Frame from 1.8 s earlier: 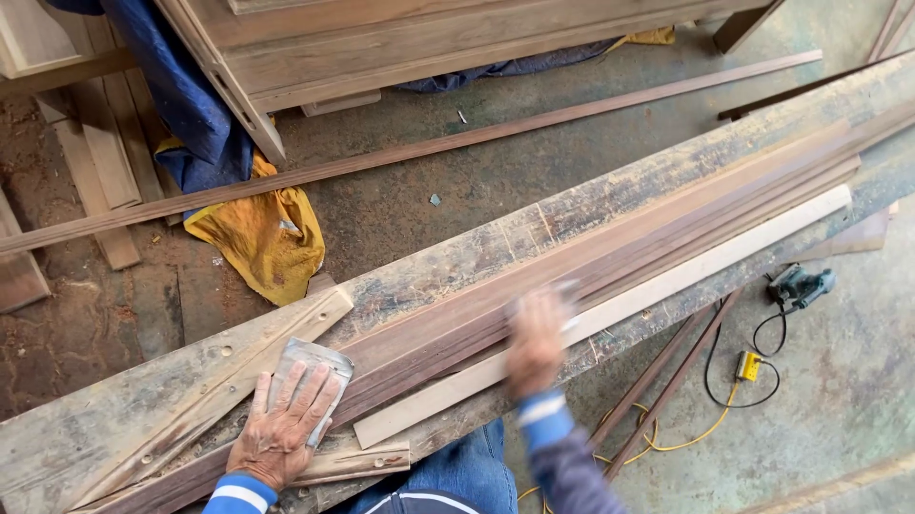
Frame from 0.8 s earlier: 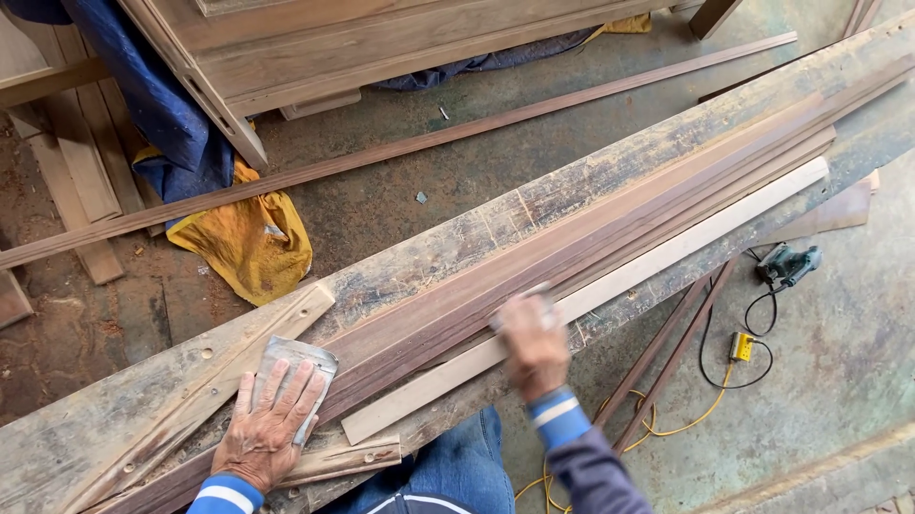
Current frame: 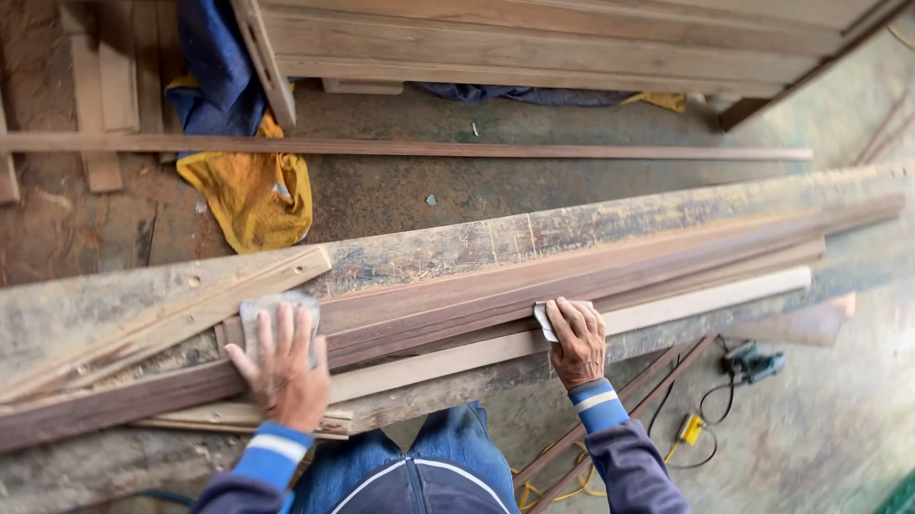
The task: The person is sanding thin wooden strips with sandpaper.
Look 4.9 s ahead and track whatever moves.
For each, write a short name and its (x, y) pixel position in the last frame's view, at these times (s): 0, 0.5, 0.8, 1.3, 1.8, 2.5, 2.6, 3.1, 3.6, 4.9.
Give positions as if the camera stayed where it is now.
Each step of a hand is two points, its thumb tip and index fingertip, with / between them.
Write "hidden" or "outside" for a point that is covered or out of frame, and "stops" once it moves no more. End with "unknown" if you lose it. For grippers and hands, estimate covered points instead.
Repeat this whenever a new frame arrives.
large grey sandpaper sheet: (279, 320) (296, 305) stops
small folded sandpaper piece: (552, 320) (543, 305) (502, 323) (522, 319) (538, 315) (528, 311) (474, 330) (548, 303) (608, 285) (454, 326)
left hand: (322, 340)/(307, 308) (341, 316)/(319, 290) (341, 319)/(319, 293) (339, 316)/(316, 289) (340, 319)/(317, 291) (345, 319)/(323, 295) (344, 322)/(321, 296) (345, 320)/(327, 301) (344, 320)/(328, 300) (341, 316)/(321, 291)
right hand: (560, 332)/(551, 300) (550, 303)/(536, 292) (519, 322)/(503, 307) (531, 314)/(526, 307) (546, 315)/(535, 303) (545, 312)/(530, 301) (487, 333)/(478, 322) (558, 302)/(551, 294) (612, 285)/(609, 275) (467, 328)/(452, 314)

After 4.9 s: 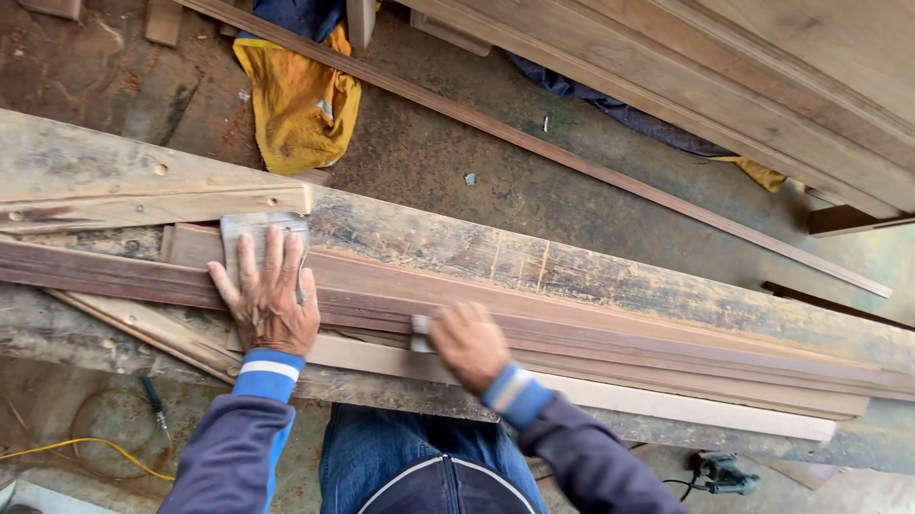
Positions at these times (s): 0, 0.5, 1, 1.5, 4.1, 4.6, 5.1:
large grey sandpaper sheet: (265, 240) (261, 237) (264, 236) (200, 210) hidden (532, 366) (630, 373)
small folded sandpaper piece: (423, 333) (475, 339) (493, 334) (413, 324) (769, 377) (758, 371) (763, 369)
long dark grooved wooden strip: (422, 317) (429, 322) (422, 316) (377, 310) (562, 353) stops
left hand: (307, 272)/(297, 237) (305, 271)/(294, 233) (310, 268)/(296, 227) (217, 263)/(232, 219) unknown
right hand: (436, 340)/(426, 319) (490, 347)/(481, 332) (508, 343)/(499, 323) (432, 337)/(417, 313) (747, 376)/(763, 365) (741, 372)/(754, 359) (743, 373)/(757, 360)

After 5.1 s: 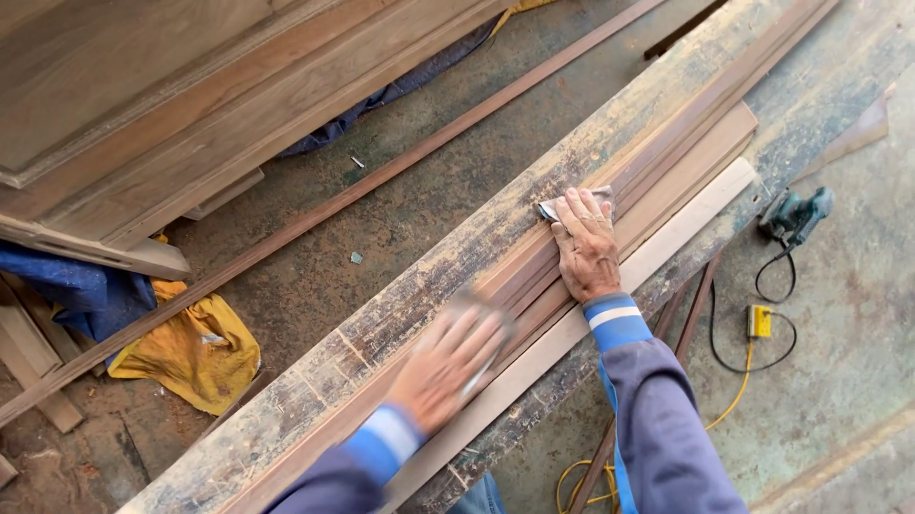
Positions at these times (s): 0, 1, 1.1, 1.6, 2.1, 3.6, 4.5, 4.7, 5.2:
large grey sandpaper sheet: (479, 331) (536, 280) (520, 286) (294, 509) (290, 506) (452, 337) outside outside outside
small folded sandpaper piece: (569, 206) (575, 211) (572, 209) (436, 347) (569, 211) (565, 211) (563, 208) (507, 263) (473, 347)
long dark grooved wooden strip: (429, 374) (454, 369) (454, 368) (391, 421) (398, 403) (400, 386) (384, 409) (393, 405) (368, 434)
left hand: (493, 384)/(500, 330) (539, 344)/(552, 300) (526, 353)/(538, 307) outside outside (458, 396)/(472, 354) outside outside outside
right hand: (559, 227)/(561, 203) (558, 230)/(561, 204) (557, 230)/(558, 206) (421, 357)/(407, 345) (556, 222)/(558, 202) (546, 226)/(554, 204) (544, 221)/(553, 199) (495, 287)/(484, 274) (447, 376)/(444, 362)

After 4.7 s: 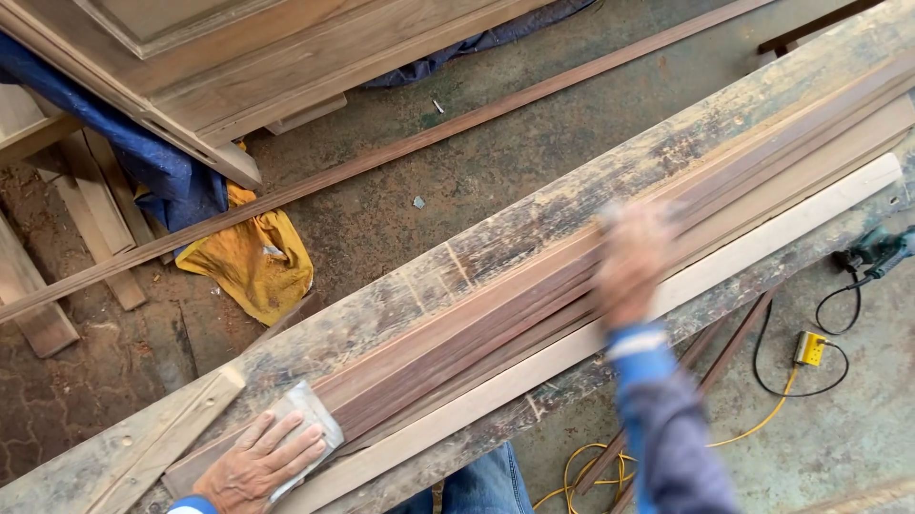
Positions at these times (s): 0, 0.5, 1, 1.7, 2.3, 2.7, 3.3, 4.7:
large grey sandpaper sheet: (303, 425) (311, 421) (312, 423) (475, 347) (462, 347) (346, 411) (284, 452) (233, 475)
small folded sandpaper piece: (632, 216) (585, 291) (618, 270) (653, 229) (658, 226) (657, 228) (661, 223) (512, 300)
long dark grooved wooden strip: (465, 343) (449, 360) (456, 356) (468, 354) (462, 337) (446, 355) (455, 357) (422, 369)
left hand: (294, 493)/(319, 447) (287, 485)/(327, 444) (292, 484)/(327, 446) (473, 396)/(498, 356) (460, 401)/(483, 358) (366, 456)/(387, 412) (304, 503)/(325, 456) outside/(248, 493)
right hand: (615, 237)/(601, 225) (551, 314)/(547, 302) (584, 291)/(594, 266) (630, 246)/(646, 218) (631, 245)/(645, 219) (635, 245)/(648, 219) (639, 238)/(654, 213) (468, 333)/(457, 309)

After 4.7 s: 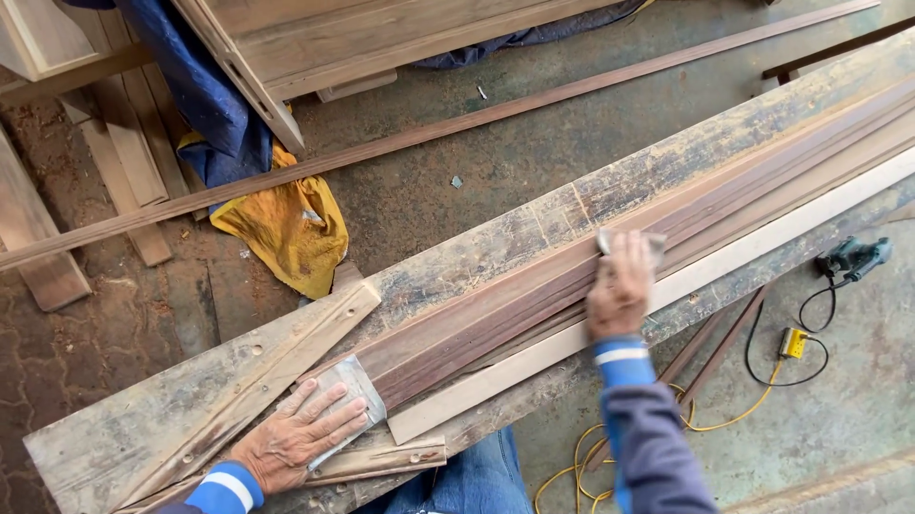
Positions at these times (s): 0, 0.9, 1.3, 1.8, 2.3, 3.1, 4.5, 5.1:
large grey sandpaper sheet: (345, 398) (334, 405) (579, 270) (582, 282) (572, 281) (332, 409) (387, 364) (305, 422)
small folded sandpaper piece: (629, 244) (658, 228) (664, 219) (668, 219) (668, 216) (428, 369) (615, 242) (612, 246)
long dark grooved wooden strip: (522, 311) (523, 311) (534, 300) (540, 297) (538, 292) (529, 304) (519, 301) (505, 315)
left hand: (313, 448)/(364, 414) (320, 459)/(358, 420) (561, 317)/(594, 287) (563, 324)/(596, 298) (572, 325)/(590, 293) (309, 462)/(355, 426) (391, 408)/(415, 371) (326, 465)/(344, 423)
right hand: (582, 273)/(571, 253) (635, 249)/(630, 230) (642, 232)/(654, 210) (645, 235)/(658, 212) (645, 233)/(656, 210) (452, 381)/(431, 347) (592, 259)/(600, 236) (591, 258)/(601, 237)

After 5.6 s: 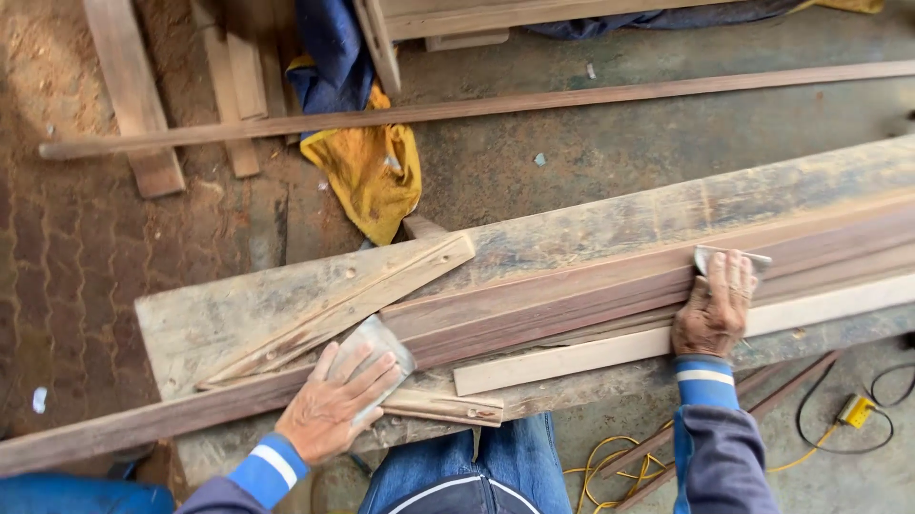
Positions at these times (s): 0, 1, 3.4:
large grey sandpaper sheet: (373, 357) (658, 267) hidden
small folded sandpaper piece: (729, 263) outside outside
long dark grooved wooden strip: (586, 306) (708, 282) hidden
left hand: (387, 412)/(405, 368) (693, 302)/(723, 274) unknown
right hand: (699, 272)/(714, 252) outside outside

